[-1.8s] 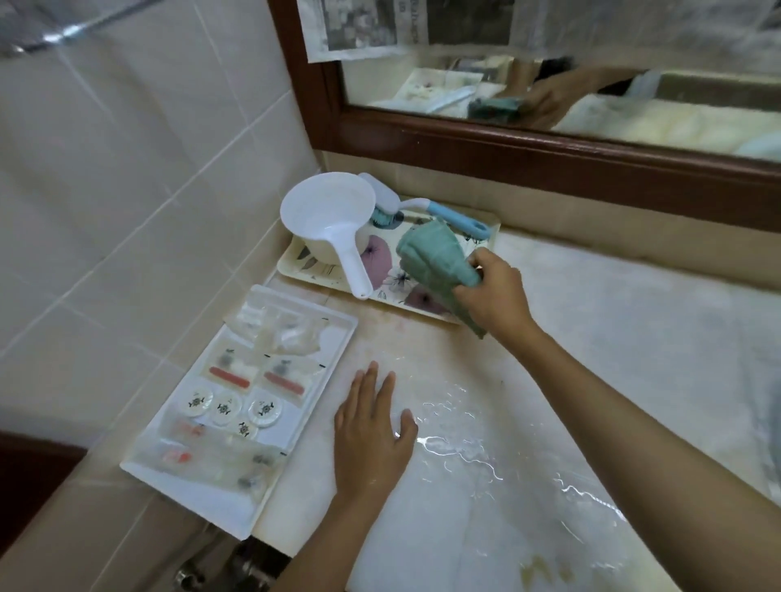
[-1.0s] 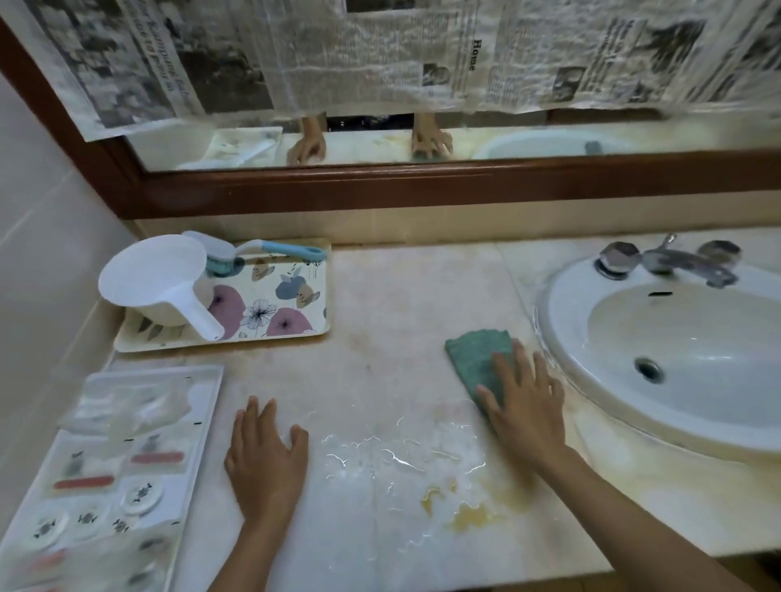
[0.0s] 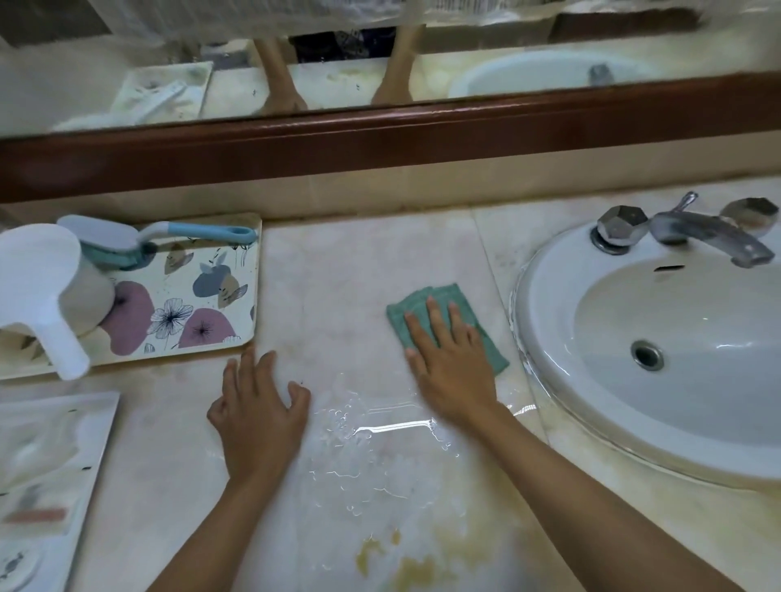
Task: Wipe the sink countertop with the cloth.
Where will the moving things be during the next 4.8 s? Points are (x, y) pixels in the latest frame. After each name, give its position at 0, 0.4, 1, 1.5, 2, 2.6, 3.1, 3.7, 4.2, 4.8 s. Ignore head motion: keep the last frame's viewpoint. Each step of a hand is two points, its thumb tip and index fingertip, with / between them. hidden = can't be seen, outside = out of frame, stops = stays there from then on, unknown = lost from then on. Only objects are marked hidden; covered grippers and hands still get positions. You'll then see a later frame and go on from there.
green cloth: (442, 327) (470, 301) (472, 341) (449, 387) (407, 444) (325, 456) (231, 477) (141, 563) (211, 485) (357, 485)
left hand: (292, 387)/(271, 363) (290, 388)/(270, 365) (289, 388)/(270, 366) (290, 390)/(272, 365) (245, 434)/(248, 405) (202, 524)/(204, 487) (166, 547)/(186, 512) outside outside (206, 573)/(229, 525)
right hand: (412, 345)/(413, 309) (437, 303)/(445, 275) (444, 354)/(445, 316) (428, 415)/(418, 371) (392, 482)/(373, 437) (318, 497)/(298, 450) (212, 512)/(207, 457) outside/(107, 542) (180, 510)/(182, 455) (333, 500)/(339, 440)

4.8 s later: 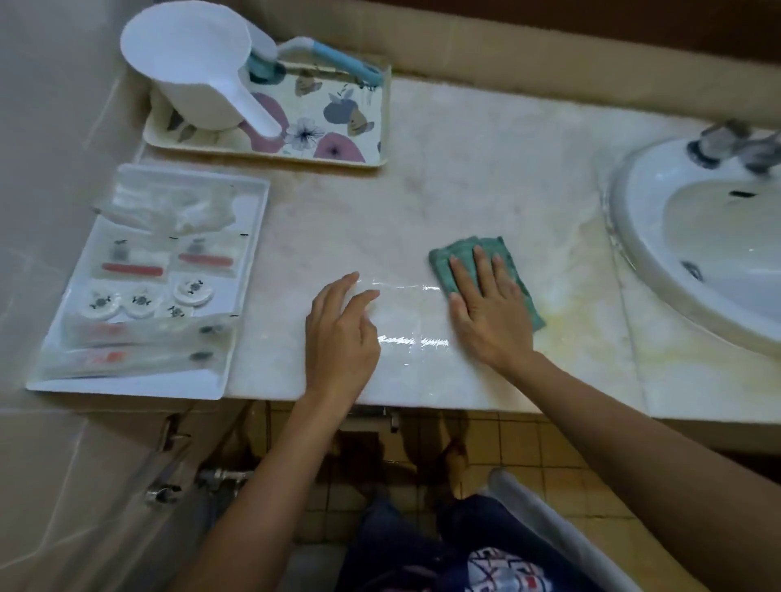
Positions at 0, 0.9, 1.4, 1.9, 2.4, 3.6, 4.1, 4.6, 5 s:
green cloth: (483, 281) (566, 312) (605, 262) (606, 261) (596, 347) (754, 384) outside (768, 383) outside
left hand: (354, 322)/(370, 296) (448, 289)/(450, 270) (457, 244)/(449, 219) (459, 244)/(447, 222) (456, 246)/(448, 221) (641, 318)/(622, 292) (640, 319)/(624, 292) (636, 318)/(627, 294) outside
right hand: (457, 293)/(459, 257) (529, 320)/(548, 281) (579, 259)/(585, 233) (582, 272)/(580, 241) (567, 373)/(565, 332) (726, 393)/(724, 356) outside (742, 403)/(741, 365) outside

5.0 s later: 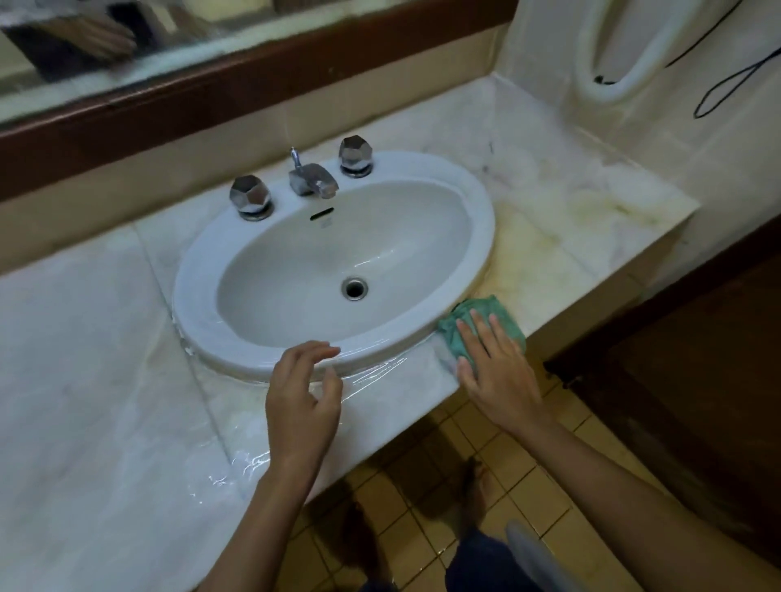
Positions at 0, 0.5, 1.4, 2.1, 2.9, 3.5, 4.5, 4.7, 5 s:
green cloth: (481, 327) (546, 290) (642, 220) (601, 197) (556, 213) (516, 181) (605, 214) (615, 168) (523, 132)
left hand: (327, 373)/(340, 352) (461, 287)/(447, 279) (472, 263)/(453, 255) (489, 224)/(470, 224) (475, 224)/(470, 224) (470, 227)/(466, 227) (477, 227)/(470, 227) stops
right hand: (461, 357)/(464, 321) (542, 319)/(526, 292) (631, 238)/(632, 219) (585, 218)/(573, 193) (549, 236)/(527, 213) (503, 198)/(489, 182) (592, 237)/(574, 212) (597, 175)/(592, 157) (505, 141)/(499, 124)

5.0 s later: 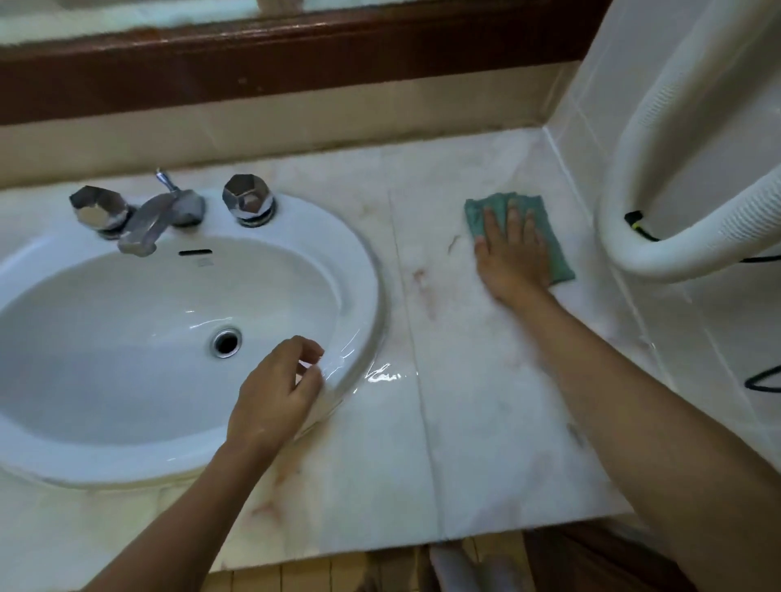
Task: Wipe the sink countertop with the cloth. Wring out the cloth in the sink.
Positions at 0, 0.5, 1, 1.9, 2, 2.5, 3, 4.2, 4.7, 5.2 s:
green cloth: (517, 236) (525, 309) (441, 374) (182, 549) (169, 558) (4, 549) outside (62, 517) (94, 394) (99, 353)
left hand: (312, 372)/(322, 359) (311, 372)/(323, 360) (299, 385)/(307, 371) outside outside outside outside (93, 511)/(90, 422) (106, 361)/(75, 322) (78, 333)/(81, 299)
right hand: (481, 239)/(492, 210) (491, 323)/(495, 285) (403, 399)/(404, 347) outside/(149, 522) outside/(136, 533) outside outside (13, 505)/(9, 454) (2, 443)/(15, 411) (50, 403)/(52, 381)

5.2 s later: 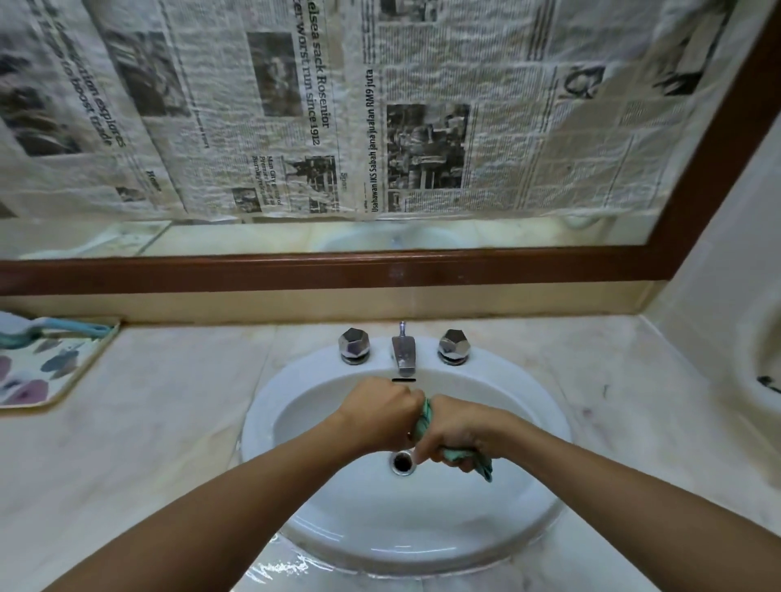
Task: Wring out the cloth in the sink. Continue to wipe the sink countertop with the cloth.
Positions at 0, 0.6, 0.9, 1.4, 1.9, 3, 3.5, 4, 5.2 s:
green cloth: (439, 433) (418, 409) (424, 390) (441, 417) (427, 426) (398, 479) (283, 559) (205, 431) (91, 509)
left hand: (412, 420)/(409, 398) (411, 431)/(414, 427) (404, 402)/(403, 400) (405, 410)/(427, 394) (413, 424)/(414, 418) (406, 497)/(420, 493) (254, 551)/(251, 537) outside outside
right hand: (417, 464)/(430, 446) (422, 423)/(413, 410) (437, 401)/(432, 396) (428, 447)/(449, 425) (442, 439)/(446, 431) (397, 515)/(400, 494) (292, 536)/(293, 547) (207, 468)/(189, 433) (36, 552)/(44, 519)

